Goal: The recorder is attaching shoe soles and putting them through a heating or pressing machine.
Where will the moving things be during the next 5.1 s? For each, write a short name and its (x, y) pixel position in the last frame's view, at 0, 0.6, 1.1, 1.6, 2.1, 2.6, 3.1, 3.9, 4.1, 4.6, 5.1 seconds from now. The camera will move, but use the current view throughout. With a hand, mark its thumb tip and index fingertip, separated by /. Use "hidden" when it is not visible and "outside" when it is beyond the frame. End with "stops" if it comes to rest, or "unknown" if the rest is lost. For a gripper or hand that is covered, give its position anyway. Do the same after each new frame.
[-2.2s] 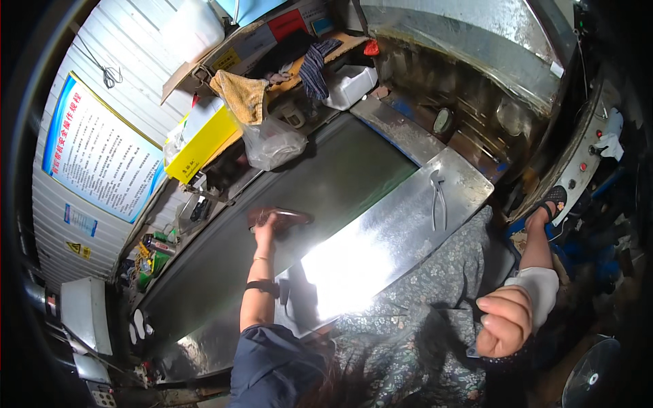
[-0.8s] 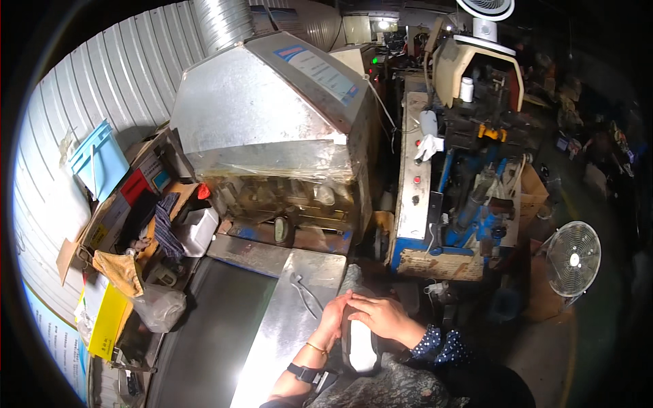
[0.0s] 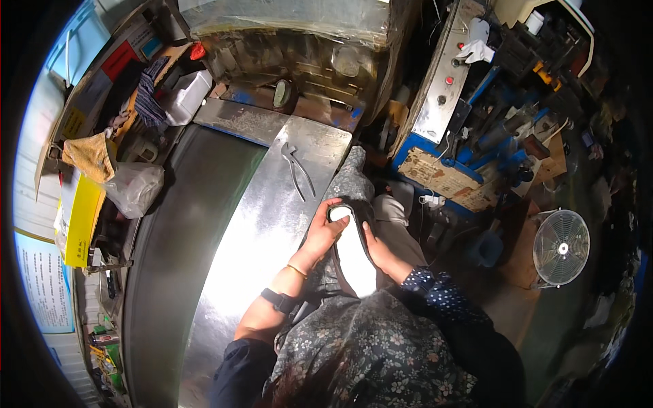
brown leather shoe on green last: (353, 251) (352, 240) (331, 243) (359, 212) (552, 108) (552, 107) (552, 103) (559, 93) stops
left hand: (348, 219)/(342, 202) (313, 197)/(324, 189) (320, 233)/(306, 224) (325, 199)/(338, 195) (350, 249)/(351, 238) (351, 245)/(353, 235) (351, 242)/(352, 233) (337, 244)/(338, 233) stops
right hand: (366, 223)/(357, 245) (356, 232)/(360, 215) (332, 239)/(348, 216) (349, 234)/(361, 192) (532, 137)/(545, 119) (533, 128)/(542, 107) (528, 123)/(539, 102) (537, 101)/(546, 85) (536, 100)/(546, 84) (536, 100)/(546, 84) (538, 91)/(552, 83)

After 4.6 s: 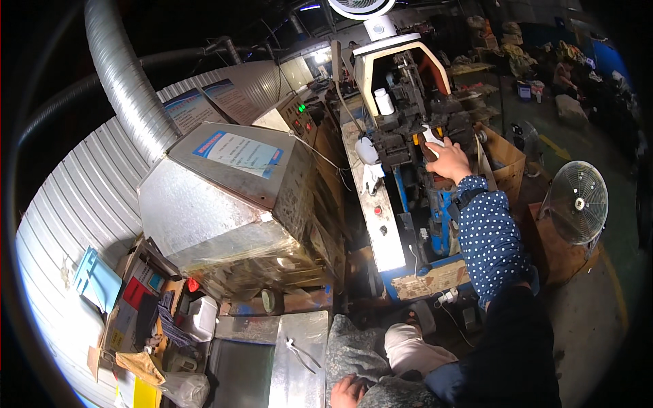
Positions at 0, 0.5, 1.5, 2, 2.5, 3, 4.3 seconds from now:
brown leather shoe on green last: (434, 146) (431, 142) (434, 148) (427, 192) (329, 386) (321, 319) (296, 298)
left hand: (362, 390)/(359, 382) (363, 389)/(360, 382) (365, 387)/(362, 380) (363, 386)/(362, 382) (324, 376)/(324, 366) outside outside
right hand: (432, 168)/(429, 143) (427, 158)/(434, 134) (431, 171)/(437, 145) (441, 226)/(440, 196) (355, 366)/(348, 348) (341, 312)/(342, 303) (362, 372)/(349, 369)

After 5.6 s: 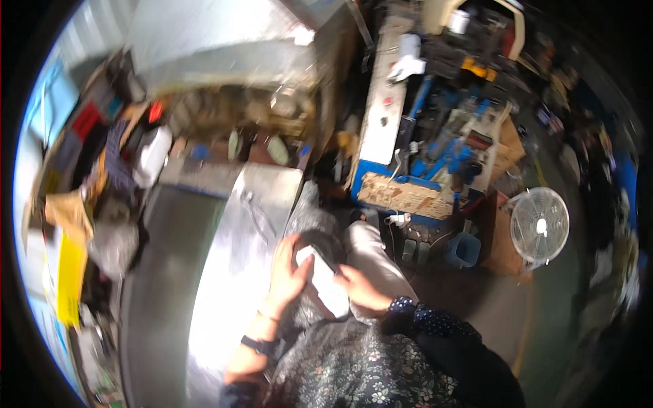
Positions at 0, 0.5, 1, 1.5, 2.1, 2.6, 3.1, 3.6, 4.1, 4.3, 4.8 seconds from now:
brown leather shoe on green last: (324, 280) (309, 280) (309, 271) (299, 277) (353, 224) (494, 97) (489, 104) (479, 87) hidden hidden hidden
brown leather shoe on green last: outside outside outside outside outside outside outside outside outside outside (156, 407)
left hand: (309, 259)/(298, 237) (304, 258)/(296, 240) (274, 239)/(291, 233) (280, 261)/(281, 262) (314, 264)/(315, 249) (312, 281)/(314, 274) (310, 278)/(314, 271) (310, 281)/(312, 275) (185, 375)/(174, 377) (169, 399)/(170, 407) (170, 377)/(179, 379)
right hand: (332, 276)/(328, 269) (314, 274)/(322, 265) (320, 265)/(323, 254) (309, 277)/(316, 256) (373, 243)/(367, 210) (489, 125)/(495, 103) (471, 130)/(481, 108) (466, 107)/(475, 90) (381, 135)/(371, 117) (334, 186)/(328, 172) (435, 253)/(435, 250)

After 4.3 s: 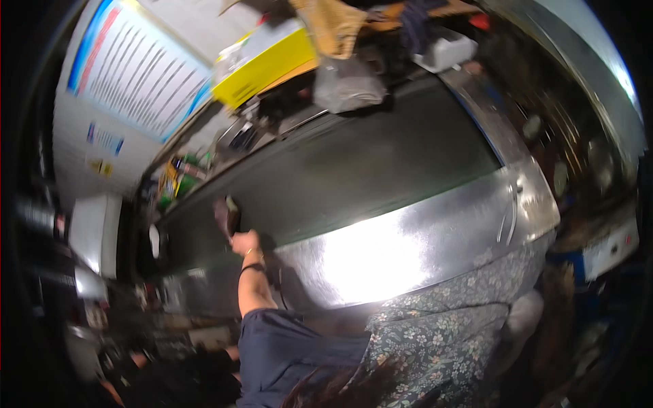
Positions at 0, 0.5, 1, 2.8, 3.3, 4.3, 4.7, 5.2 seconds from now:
brown leather shoe on green last: (227, 217) (227, 227) (402, 209) (499, 319) (502, 320) (488, 298) (494, 299) (457, 228)
left hand: (250, 232)/(242, 236) (273, 219)/(277, 225) (451, 232)/(464, 234) (508, 294)/(514, 267) (512, 292)/(518, 268) (524, 238)/(501, 246) (474, 310)/(471, 278) (428, 271)/(445, 240)
right hand: (574, 263)/(579, 247) (530, 366)/(532, 364) (546, 281)/(554, 266) (511, 300)/(498, 298) (500, 310)/(510, 294) (529, 246)/(521, 253) (531, 244)/(518, 243) unknown

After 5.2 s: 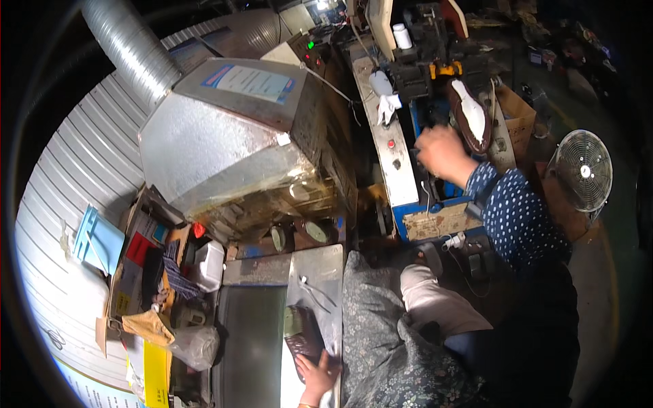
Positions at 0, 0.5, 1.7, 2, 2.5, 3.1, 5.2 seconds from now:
brown leather shoe on green last: (470, 116) (436, 142) (337, 225) (310, 219) (310, 226) stops
brown leather shoe on green last: (305, 341) (303, 334) (303, 334) (303, 334) (305, 329) (434, 156) hidden
left hand: (339, 368)/(319, 348) (371, 326)/(368, 314) (293, 346)/(279, 340) (295, 349)/(282, 344) (305, 323)/(284, 317) (380, 340)/(375, 327) (312, 370)/(306, 367)
right hand: (424, 159)/(423, 146) (450, 183)/(449, 149) (339, 231)/(339, 213) (304, 234)/(318, 210) (353, 320)/(346, 314) (447, 194)/(450, 153) unknown

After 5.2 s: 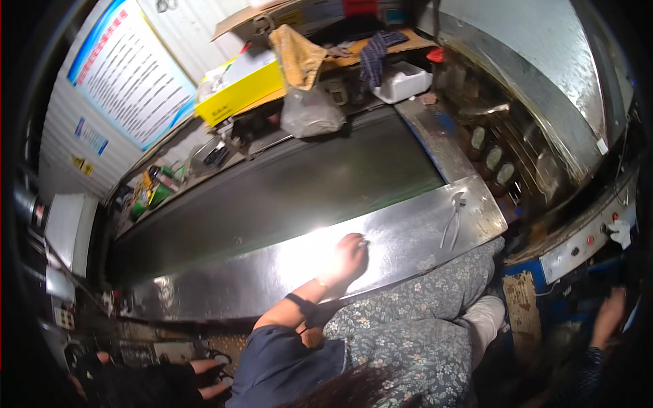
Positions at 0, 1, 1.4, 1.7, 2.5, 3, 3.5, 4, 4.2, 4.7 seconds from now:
brown leather shoe on green last: hidden hidden hidden hidden hidden (481, 284) (450, 143) (473, 121) stops
left hand: (369, 250)/(368, 242) (490, 237)/(492, 236) (491, 236)/(493, 236) (488, 233)/(489, 234) (490, 232)/(492, 232) (474, 231)/(478, 268) (440, 146)/(434, 141) (465, 144)/(468, 133) (493, 157)/(485, 140) (477, 169)/(477, 161)

